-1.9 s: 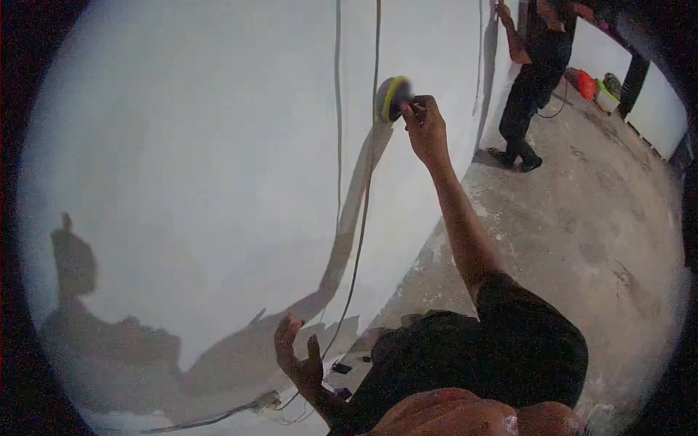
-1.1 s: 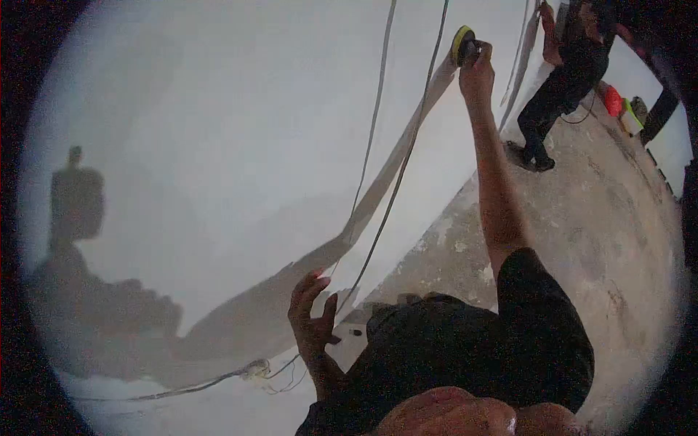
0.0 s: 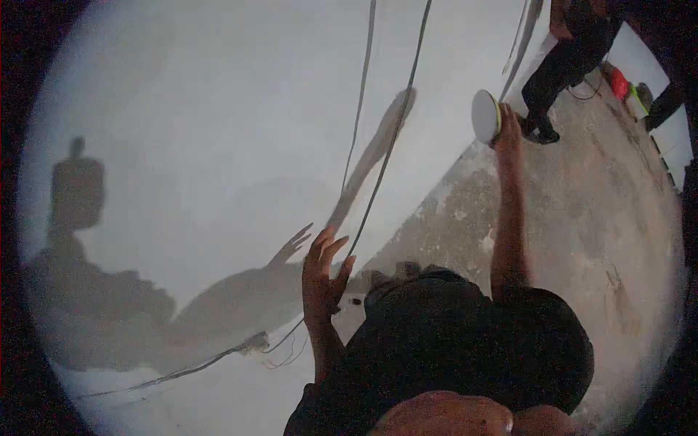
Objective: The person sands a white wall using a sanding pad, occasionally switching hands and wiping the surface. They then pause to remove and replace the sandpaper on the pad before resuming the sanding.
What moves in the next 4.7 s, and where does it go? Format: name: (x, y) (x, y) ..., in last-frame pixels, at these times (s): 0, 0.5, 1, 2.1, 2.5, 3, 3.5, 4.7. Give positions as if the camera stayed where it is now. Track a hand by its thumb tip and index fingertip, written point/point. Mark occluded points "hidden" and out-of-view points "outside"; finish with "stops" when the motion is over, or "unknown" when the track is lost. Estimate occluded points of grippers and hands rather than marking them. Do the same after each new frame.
round yellow and black sanding pad: (486, 118) (547, 163) (514, 128) (422, 113) (444, 108) (448, 55) (426, 44) (435, 73)
left hand: (351, 259)/(342, 239) (356, 254)/(345, 227) (380, 240)/(364, 206) (390, 245)/(366, 203) (392, 251)/(362, 212) (399, 255)/(386, 220) (392, 255)/(376, 218) (396, 251)/(377, 216)
right hand: (500, 113)/(499, 113) (559, 138)/(548, 125) (511, 122)/(511, 108) (425, 126)/(437, 117) (450, 116)/(457, 110) (458, 62)/(466, 58) (430, 52)/(444, 46) (441, 72)/(454, 81)

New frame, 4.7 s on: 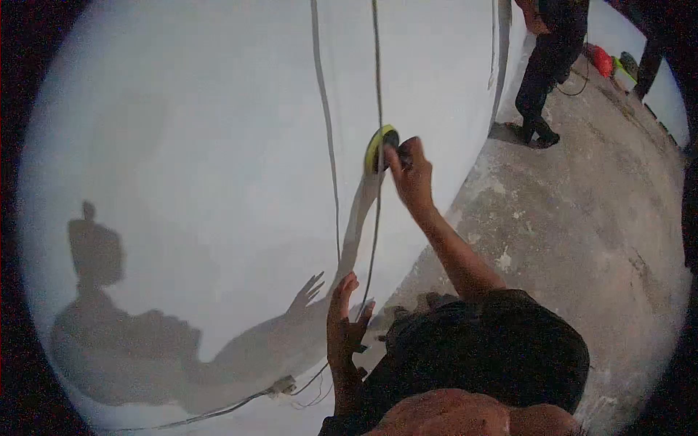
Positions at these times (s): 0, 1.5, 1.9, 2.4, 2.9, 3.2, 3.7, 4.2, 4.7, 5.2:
round yellow and black sanding pad: (383, 149) (418, 119) (413, 147) (420, 141) (433, 111) (423, 132) (432, 123) (429, 140) (444, 178) (478, 222)
left hand: (373, 301)/(354, 276) (384, 301)/(368, 273) (386, 302)/(376, 278) stops
right hand: (387, 148)/(402, 151) (427, 115)/(431, 124) (416, 149)/(424, 148) (424, 145)/(424, 135) (439, 113)/(440, 109) (429, 132)/(433, 126) (434, 127)/(439, 122) (434, 145)/(438, 137) (446, 179)/(447, 172) (513, 262)/(511, 264)

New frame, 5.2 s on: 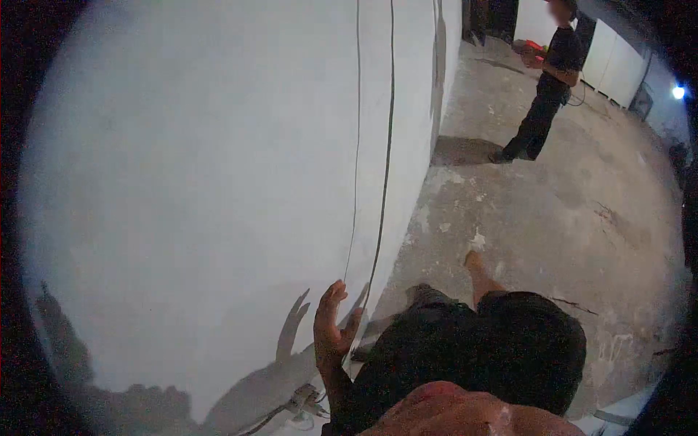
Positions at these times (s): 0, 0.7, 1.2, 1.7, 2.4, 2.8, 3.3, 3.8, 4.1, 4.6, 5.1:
round yellow and black sanding pad: (427, 216) (458, 251) (453, 252) (458, 250) (465, 217) (439, 165) (397, 156) (376, 159) (373, 160) (364, 186) (366, 194)
long grey electrical cable: (385, 196) (385, 196) (385, 196) (385, 196) (385, 196) (385, 196) (362, 226) (330, 235) (329, 246) (329, 250) (327, 233)
left hand: (360, 308)/(342, 285) (366, 310)/(351, 288) (361, 305)/(345, 285) (365, 305)/(352, 285) (394, 298)/(384, 274) (414, 257)/(400, 238) (395, 246)/(364, 230) (374, 312)/(330, 288) (368, 323)/(322, 300) (360, 333)/(315, 305) (358, 303)/(330, 288)
right hand: (466, 249)/(465, 251) (463, 246)/(459, 251) (462, 244)/(456, 249) (469, 242)/(460, 248) (474, 217)/(461, 213) (457, 166)/(441, 162) (425, 155)/(406, 149) (376, 181)/(389, 155) (372, 180)/(385, 152) (364, 210)/(375, 179) (364, 216)/(376, 187)

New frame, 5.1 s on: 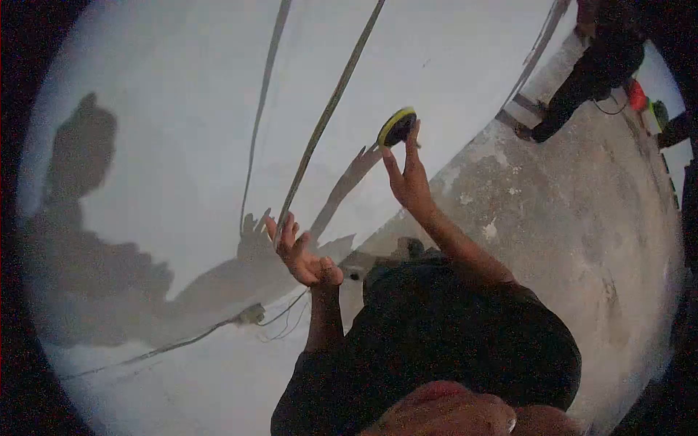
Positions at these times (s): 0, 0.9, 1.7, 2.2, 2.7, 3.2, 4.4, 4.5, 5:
round yellow and black sanding pad: (397, 128) (405, 139) (368, 179) (372, 174) (396, 155) (412, 140) (449, 60) (455, 52) (467, 37)
long grey electrical cable: (306, 158) (340, 103) (293, 161) (312, 160) (322, 157) (325, 137) (330, 95) (319, 89) (333, 64)
left hand: (316, 265)/(291, 230) (375, 218)/(363, 181) (317, 255)/(311, 229) (318, 266)/(312, 240) (323, 272)/(317, 251) (324, 268)/(312, 228) (302, 250)/(284, 216) (303, 249)/(285, 219) (311, 239)/(278, 216)
right hand: (383, 153)/(414, 125) (416, 136)/(438, 127) (372, 176)/(401, 162) (365, 176)/(397, 160) (389, 157)/(413, 147) (411, 135)/(420, 134) (446, 52)/(470, 46) (451, 50)/(475, 42) (453, 39)/(480, 36)

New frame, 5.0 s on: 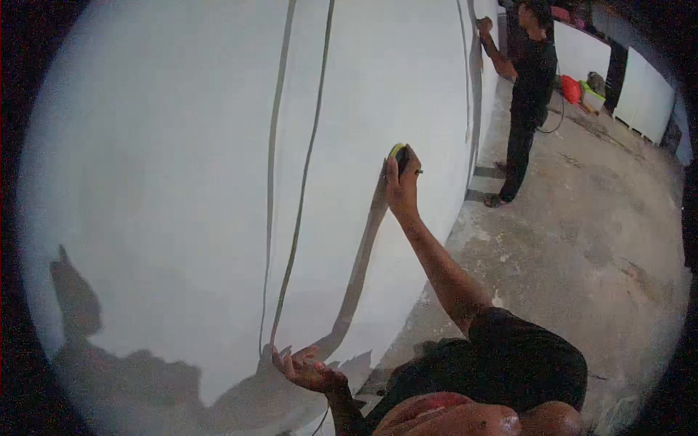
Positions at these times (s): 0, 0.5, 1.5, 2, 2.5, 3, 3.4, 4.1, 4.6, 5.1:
round yellow and black sanding pad: (398, 160) (386, 188) (378, 184) (340, 193) (365, 196) (388, 197) (397, 194) (404, 105) (418, 232) (488, 310)
long grey electrical cable: (298, 223) (287, 254) (302, 242) (297, 249) (369, 238) stops
left hand: (313, 367)/(284, 353) (316, 355)/(290, 347) (322, 350)/(294, 342) (337, 351)/(312, 340) (343, 348)/(337, 344) (336, 341)/(327, 335) (333, 335)/(316, 336) (300, 357)/(286, 367) (309, 347)/(291, 351) (309, 372)/(290, 373)
right hand: (387, 168)/(409, 152) (377, 192)/(397, 172) (362, 188)/(384, 170) (331, 203)/(350, 167) (350, 206)/(377, 180) (371, 210)/(391, 182) (386, 201)/(405, 177) (393, 107)/(408, 91) (422, 222)/(417, 220) (496, 302)/(489, 297)

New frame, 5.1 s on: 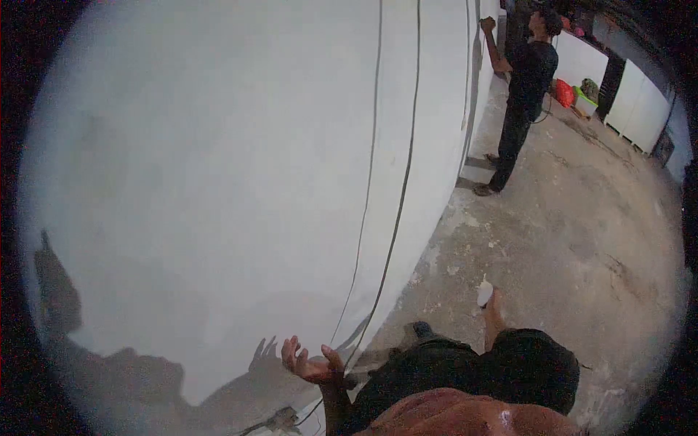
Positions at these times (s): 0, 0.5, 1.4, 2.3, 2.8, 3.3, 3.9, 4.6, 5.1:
round yellow and black sanding pad: (485, 293) (451, 215) (548, 214) (474, 216) (452, 239) (461, 231) (479, 234) (471, 233) (450, 203)
left hand: (321, 346)/(301, 347) (337, 349)/(317, 336) (334, 354)/(319, 341) (333, 354)/(316, 338) (335, 357)/(318, 343) (341, 358)/(324, 343) (351, 369)/(332, 350) (349, 365)/(330, 347) (352, 360)/(334, 339)
right hand: (494, 284)/(486, 280) (481, 212)/(463, 198) (577, 214)/(566, 197) (501, 206)/(488, 196) (483, 224)/(451, 217) (489, 219)/(459, 210) (512, 222)/(476, 211) (502, 224)/(469, 211) (476, 194)/(455, 182)

